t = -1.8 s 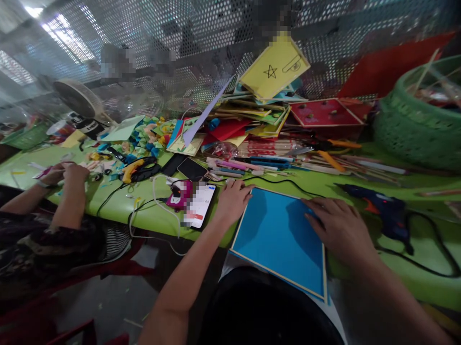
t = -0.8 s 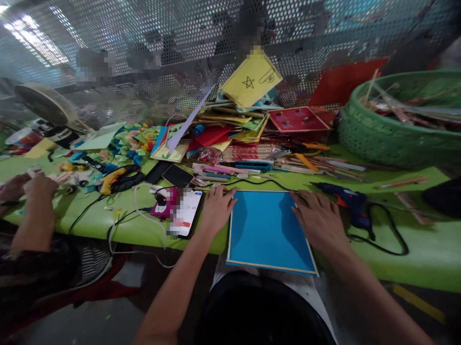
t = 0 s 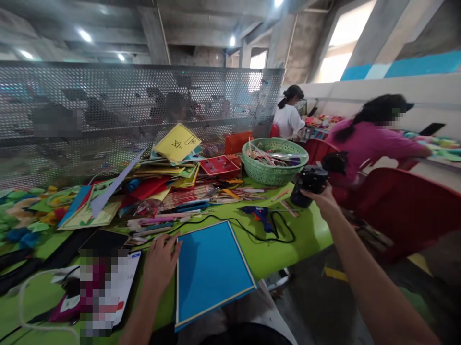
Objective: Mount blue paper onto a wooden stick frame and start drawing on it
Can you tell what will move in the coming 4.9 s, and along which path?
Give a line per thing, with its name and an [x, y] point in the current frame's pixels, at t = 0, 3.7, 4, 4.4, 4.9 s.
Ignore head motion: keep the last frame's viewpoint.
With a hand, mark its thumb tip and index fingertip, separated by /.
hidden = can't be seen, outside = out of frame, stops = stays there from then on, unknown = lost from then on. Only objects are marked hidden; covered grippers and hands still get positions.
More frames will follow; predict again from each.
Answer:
black water bottle: [310, 184] [328, 181] hidden hidden hidden
right hand: [299, 187]/[315, 176] [306, 187]/[332, 165] unknown

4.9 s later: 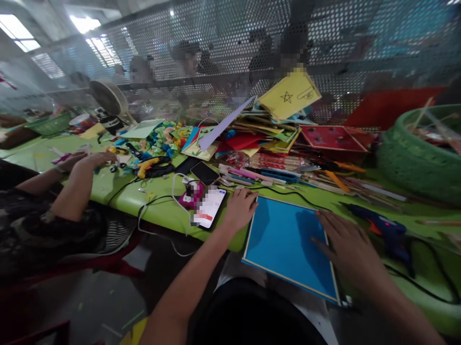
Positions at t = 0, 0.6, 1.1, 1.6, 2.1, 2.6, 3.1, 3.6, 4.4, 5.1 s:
blue paper with wooden stick frame: [290, 243] [290, 243] [290, 243] [289, 234] [287, 232] [290, 230] [292, 233] [296, 241] [299, 231] [299, 231]
left hand: [255, 201]/[257, 194] [257, 200]/[258, 191] [257, 200]/[258, 189] [275, 221]/[277, 206] [275, 221]/[277, 206] [277, 220]/[278, 206] [275, 218]/[277, 206] [273, 219]/[270, 208] [258, 222]/[260, 206] [271, 215]/[266, 193]
right hand: [313, 235]/[311, 211] [316, 226]/[317, 204] [325, 231]/[315, 215] [311, 263]/[300, 237] [298, 271]/[288, 234] [304, 267]/[289, 234] [298, 286]/[284, 243] [327, 277]/[302, 255] [335, 232]/[325, 212] [316, 237]/[322, 211]

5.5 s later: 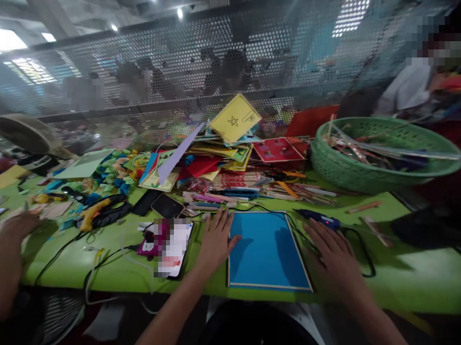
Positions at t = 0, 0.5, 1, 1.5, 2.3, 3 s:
blue hot glue gun: [323, 220] [326, 223] [340, 197] [337, 201] stops
left hand: [238, 233]/[233, 214] [236, 233]/[234, 215] [235, 233]/[234, 215] [237, 233]/[236, 217] [229, 211]/[233, 202] [208, 202]/[211, 199]
right hand: [309, 246]/[303, 223] [331, 238]/[327, 223] [338, 204]/[339, 192] [312, 223]/[307, 213] [301, 197]/[299, 195] [293, 198]/[289, 198]

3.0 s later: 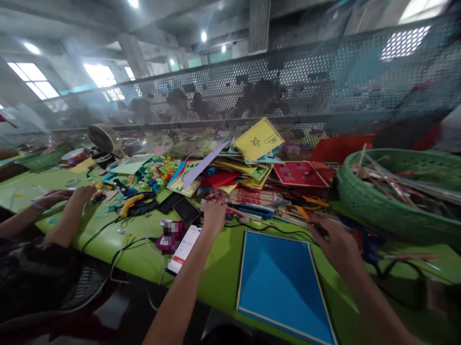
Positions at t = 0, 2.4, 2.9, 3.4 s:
purple paper sheet: [204, 164] [188, 158] [178, 137] [205, 125]
left hand: [222, 212]/[226, 210] [194, 163]/[188, 162] [187, 149]/[182, 149] [208, 146]/[201, 143]

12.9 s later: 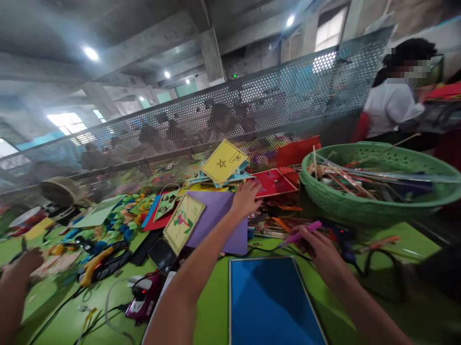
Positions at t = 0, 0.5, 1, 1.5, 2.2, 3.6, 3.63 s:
red framed card with decorations: [272, 183] [273, 182] [261, 152] [262, 129] [220, 160] [230, 233] [230, 233]
pink-purple marker pen: [302, 233] [302, 233] [303, 233] [304, 233] [302, 233] [312, 239] [311, 240]
left hand: [258, 199]/[261, 185] [267, 198]/[264, 190] [242, 160]/[244, 165] [237, 151]/[240, 155] [210, 174]/[207, 169] [289, 192]/[283, 185] [290, 193]/[284, 186]
right hand: [299, 227]/[293, 233] [302, 226]/[293, 234] [303, 226]/[292, 232] [303, 225]/[294, 233] [303, 226]/[291, 233] [310, 224]/[304, 241] [309, 224]/[304, 241]

